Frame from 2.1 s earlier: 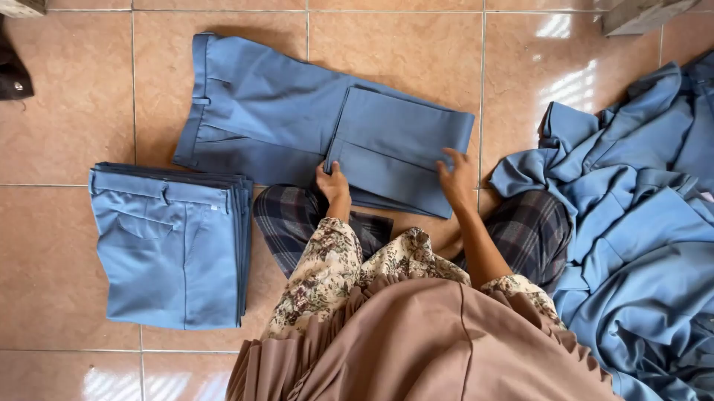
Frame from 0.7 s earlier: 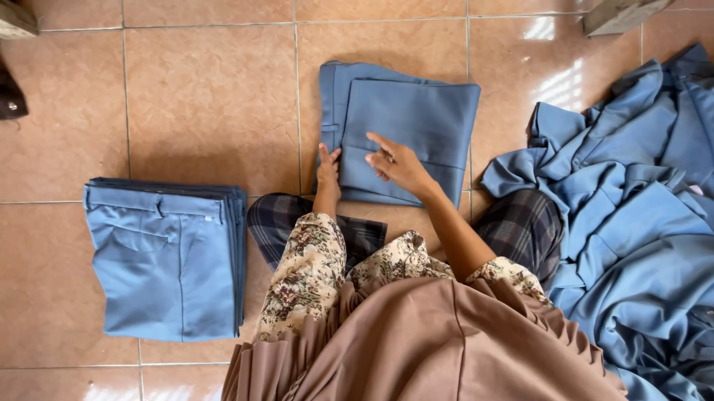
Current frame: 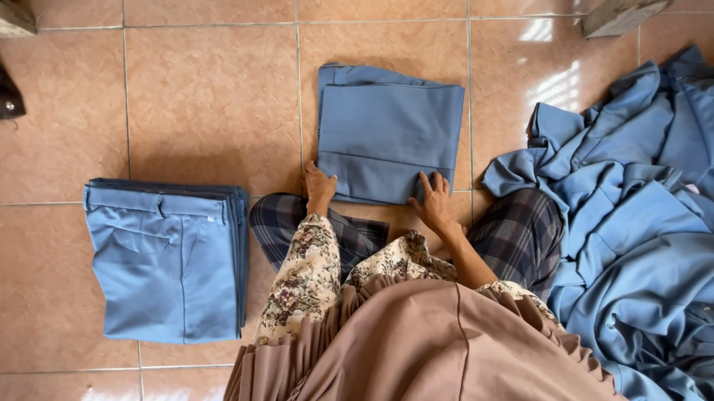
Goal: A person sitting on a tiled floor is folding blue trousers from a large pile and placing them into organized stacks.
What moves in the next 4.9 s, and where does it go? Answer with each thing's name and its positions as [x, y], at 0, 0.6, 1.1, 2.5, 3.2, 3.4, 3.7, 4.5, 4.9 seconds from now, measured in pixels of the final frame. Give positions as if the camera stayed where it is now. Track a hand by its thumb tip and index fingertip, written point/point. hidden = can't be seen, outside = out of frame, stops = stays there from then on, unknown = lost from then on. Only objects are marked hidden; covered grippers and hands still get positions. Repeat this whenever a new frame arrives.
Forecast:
blue trousers: [389, 136] [373, 146] [374, 102] [401, 135] [391, 149] [377, 146] [216, 177] [176, 263] [164, 269]
left hand: [333, 174]/[309, 161] [341, 182]/[340, 179] [424, 108]/[412, 86] [379, 187]/[360, 187] [377, 186]/[366, 179] [352, 171]/[344, 159] [190, 225]/[176, 205] [207, 325]/[187, 331] [161, 349]/[163, 354]
right hand: [411, 201]/[422, 174] [418, 209]/[417, 171] [403, 187]/[401, 181] [476, 144]/[480, 151] [469, 150]/[470, 154] [464, 120]/[471, 132] [302, 91]/[306, 69] [228, 216]/[240, 188] [224, 205]/[230, 183]

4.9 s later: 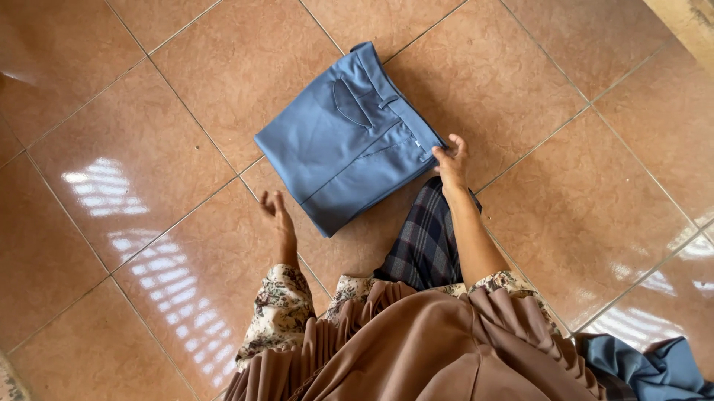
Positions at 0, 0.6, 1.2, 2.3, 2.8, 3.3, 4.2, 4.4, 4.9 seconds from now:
blue trousers: [348, 139] outside stops
left hand: [277, 185]/[266, 187] [403, 147]/[385, 118] [543, 198]/[552, 166] outside outside outside outside outside outside
right hand: [434, 145]/[451, 136] [425, 148]/[436, 121] [555, 219]/[589, 206] outside outside outside outside outside outside

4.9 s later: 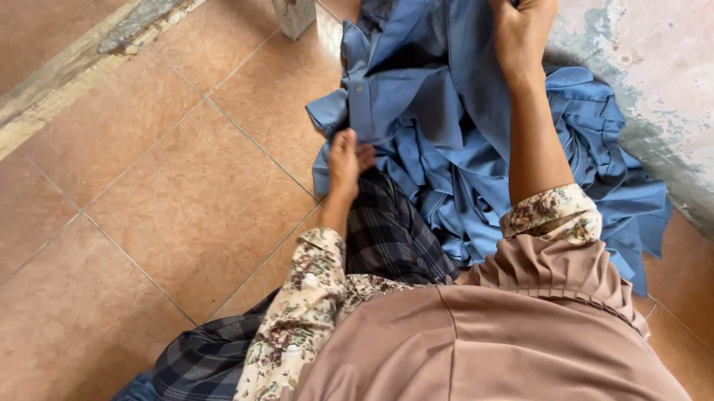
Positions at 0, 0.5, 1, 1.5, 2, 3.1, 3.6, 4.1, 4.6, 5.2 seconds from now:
blue trousers: [446, 78] [448, 169] [443, 175] [426, 177] [427, 176] [264, 223] [208, 279] [204, 274] [183, 269] [206, 263]
left hand: [351, 134]/[356, 133] [258, 150]/[269, 156] [284, 189]/[291, 198] [251, 184]/[275, 183] [276, 164]/[270, 172] [100, 335]/[98, 343] outside [278, 266]/[290, 272] [238, 261]/[229, 250] [258, 275]/[251, 267]
right hand: outside/[509, 10] [325, 156]/[328, 155] [333, 140]/[338, 142] [299, 188]/[293, 182] [312, 194]/[295, 180] [294, 245]/[264, 240] [295, 259]/[276, 253] [322, 229]/[314, 225] [310, 170]/[305, 168] [356, 192]/[347, 174]

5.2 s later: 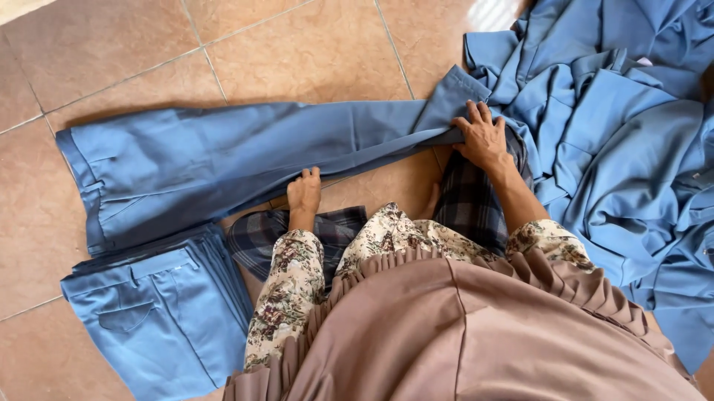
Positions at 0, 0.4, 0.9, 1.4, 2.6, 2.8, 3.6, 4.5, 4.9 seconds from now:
blue trousers: [279, 150] [270, 142] [265, 143] [251, 155] [252, 159] [245, 161] [270, 151] [258, 159] [258, 161]
left hand: [316, 182]/[313, 171] [294, 162]/[292, 159] [284, 167]/[285, 163] [277, 168]/[275, 166] [228, 173]/[229, 164] [258, 174]/[256, 170] [252, 177]/[241, 151] [195, 227]/[189, 210] [276, 193]/[272, 178]
right hand: [456, 148]/[456, 124] [391, 143]/[380, 142] [340, 151]/[340, 163] [319, 171]/[310, 162] [396, 179]/[402, 182] [430, 123]/[434, 125] [509, 86]/[493, 71] [418, 172]/[407, 174] [395, 146]/[402, 135]

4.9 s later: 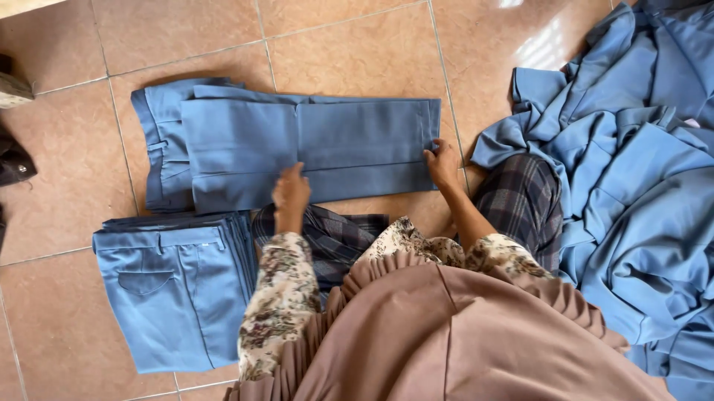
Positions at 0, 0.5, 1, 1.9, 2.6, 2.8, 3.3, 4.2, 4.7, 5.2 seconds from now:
blue trousers: [290, 147] [294, 141] [285, 133] [290, 138] [357, 135] [354, 145] [349, 144] [351, 129] [294, 148] [293, 148]
left hand: [303, 180]/[302, 165] [333, 190]/[331, 177] [322, 169]/[306, 153] [323, 183]/[316, 162] [388, 149]/[388, 134] [401, 115]/[404, 101] [416, 99]/[412, 95] [417, 181]/[408, 161] [366, 195]/[369, 190] [308, 186]/[301, 170]
right hand: [426, 152]/[434, 143] [423, 147]/[436, 143] [408, 84]/[413, 79] [417, 159]/[430, 154] [581, 129]/[591, 108] [583, 127]/[600, 110] [578, 147]/[593, 135] [520, 63]/[539, 13] [408, 146]/[420, 130] [428, 169]/[437, 159]

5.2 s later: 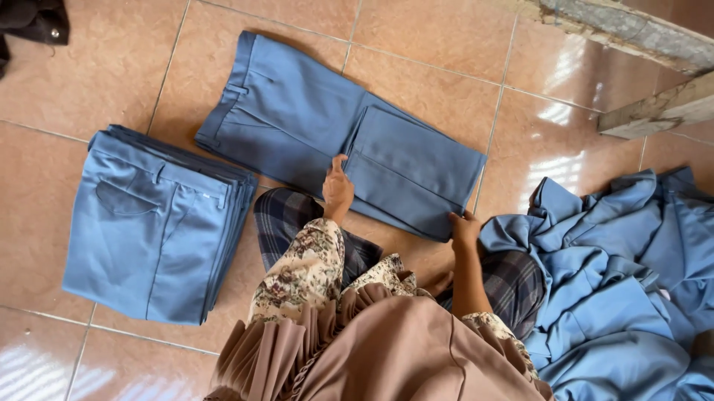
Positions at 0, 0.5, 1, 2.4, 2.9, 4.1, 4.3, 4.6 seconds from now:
blue trousers: [344, 136] [430, 173] [434, 175] [429, 156] [423, 173] [166, 266] [180, 263] [170, 265]
left hand: [343, 177]/[345, 160] [424, 229]/[427, 211] [376, 189]/[368, 194] [472, 193]/[466, 166] [396, 210]/[373, 213] [161, 327]/[134, 327] [192, 332]/[174, 334] [176, 337]/[152, 342]
right hand: [452, 213]/[462, 208] [555, 212]/[568, 202] [408, 207]/[413, 194] [424, 223]/[418, 219] [429, 224]/[420, 225] [236, 212]/[245, 187] [241, 226]/[247, 203] [239, 228]/[236, 204]

